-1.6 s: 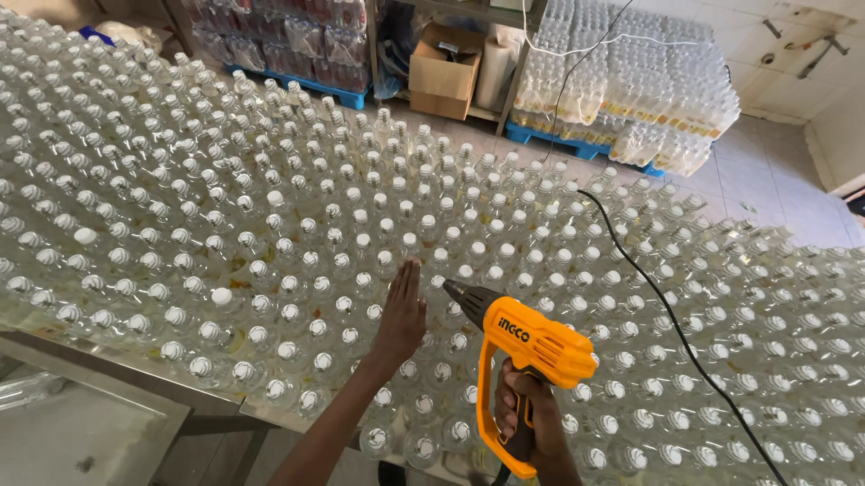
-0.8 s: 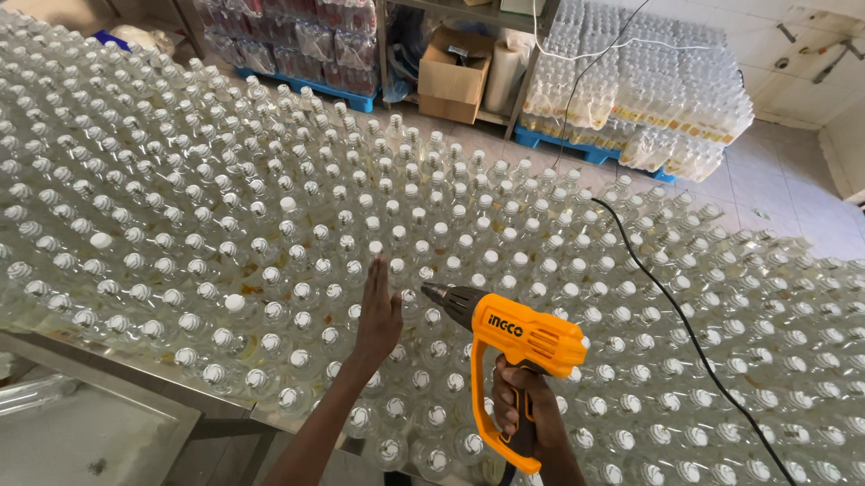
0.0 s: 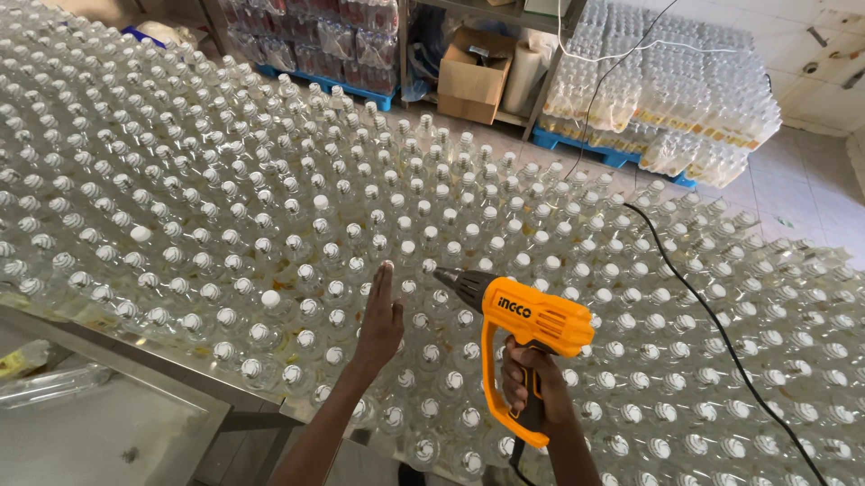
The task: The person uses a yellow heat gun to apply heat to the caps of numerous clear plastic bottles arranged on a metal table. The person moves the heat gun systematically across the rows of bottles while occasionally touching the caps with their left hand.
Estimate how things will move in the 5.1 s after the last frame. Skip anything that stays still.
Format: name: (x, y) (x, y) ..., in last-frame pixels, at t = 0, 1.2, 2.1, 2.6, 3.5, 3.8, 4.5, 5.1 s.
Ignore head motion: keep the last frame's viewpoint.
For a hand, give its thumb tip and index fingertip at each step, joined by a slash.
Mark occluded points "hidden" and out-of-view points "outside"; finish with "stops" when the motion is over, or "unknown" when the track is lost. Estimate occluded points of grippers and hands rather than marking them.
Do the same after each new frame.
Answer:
yellow heat gun: (527, 321) (585, 381) (532, 374) (562, 397) (569, 432) (627, 440) (605, 436) (631, 415)
left hand: (395, 302)/(388, 267) (444, 292)/(437, 263) (424, 294)/(428, 264) (421, 348)/(420, 314) (445, 374)/(442, 341) (471, 377)/(463, 340) (452, 374)/(417, 334) (498, 369)/(474, 326)
right hand: (514, 352)/(507, 350) (562, 412)/(559, 410) (515, 412)/(513, 410) (547, 440)/(546, 435) (556, 478)/(551, 473) (606, 485)/(602, 479) outside/(592, 482) (611, 450)/(604, 445)

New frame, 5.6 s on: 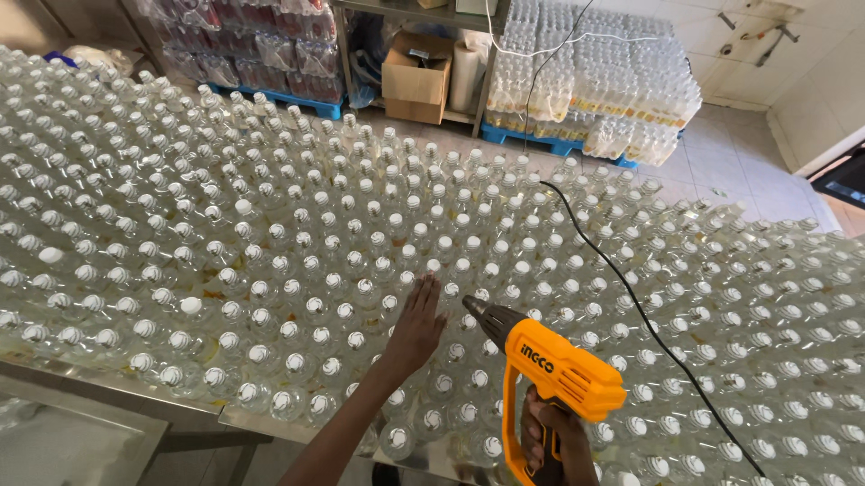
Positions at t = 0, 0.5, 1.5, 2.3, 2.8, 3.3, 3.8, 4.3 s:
yellow heat gun: (550, 373) (590, 392) (618, 413) hidden hidden hidden outside (331, 415)
left hand: (448, 314)/(437, 281) (469, 314)/(453, 271) (495, 314)/(485, 281) (259, 460)/(226, 445) (203, 475)/(186, 455) (224, 429)/(201, 397) outside/(154, 466) (179, 417)/(175, 381)
right hand: (533, 405)/(528, 401) (569, 428)/(566, 424) (602, 444)/(600, 444) unknown

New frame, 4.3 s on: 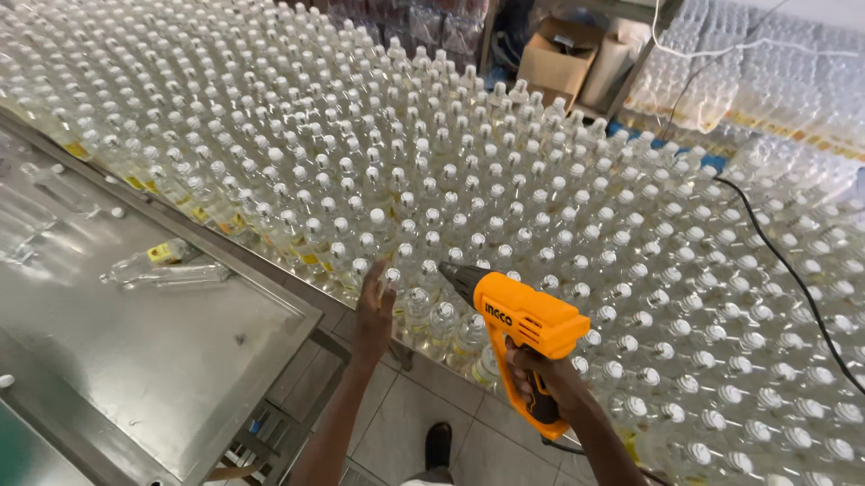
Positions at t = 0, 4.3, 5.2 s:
yellow heat gun: (516, 321) outside outside
left hand: (391, 284)/(385, 259) (561, 464)/(570, 484) (816, 404)/(799, 375)
right hand: (508, 357)/(511, 353) outside outside

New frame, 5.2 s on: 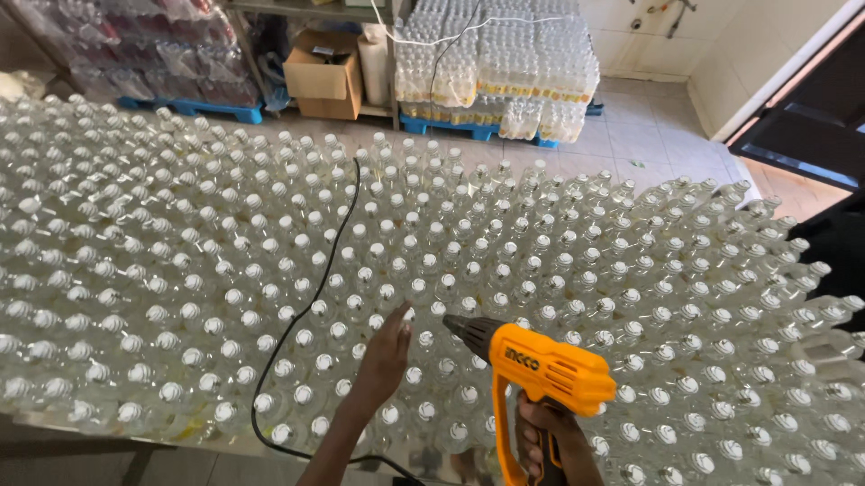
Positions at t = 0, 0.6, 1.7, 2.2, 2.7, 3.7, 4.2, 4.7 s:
yellow heat gun: (538, 371) hidden (580, 426) (574, 386) (640, 429) outside outside outside
left hand: (410, 324)/(412, 302) (458, 339)/(446, 289) (476, 321)/(473, 285) (470, 294)/(474, 267) (508, 317)/(513, 287) unknown

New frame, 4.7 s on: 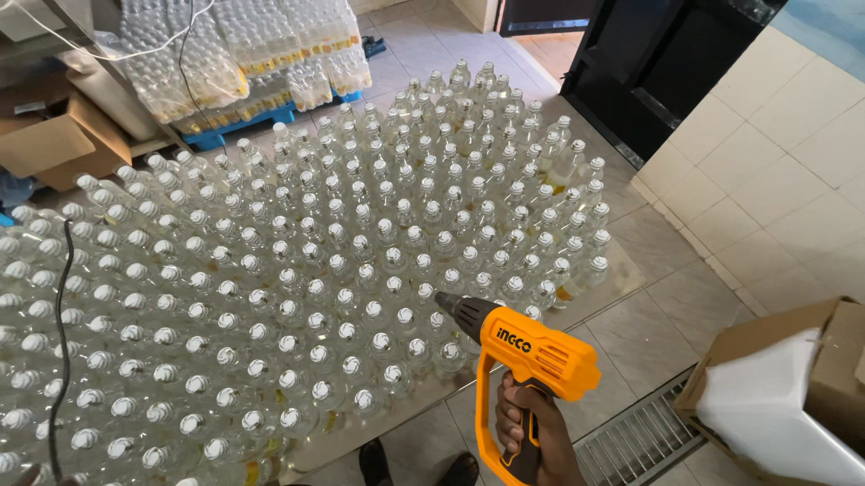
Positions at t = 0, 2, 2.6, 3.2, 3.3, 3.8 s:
yellow heat gun: (527, 355) (589, 335) (586, 339) (621, 450) (606, 453) (558, 405)
left hand: (81, 458)/(57, 433) (338, 460)/(353, 438) (469, 277)/(466, 239) (522, 278)/(517, 241) (514, 266)/(508, 227) (456, 268)/(454, 237)
right hand: (507, 387)/(506, 386) (563, 365)/(562, 363) (559, 360)/(558, 361) (585, 475)/(581, 468) (579, 480)/(569, 472) (536, 436)/(533, 432)

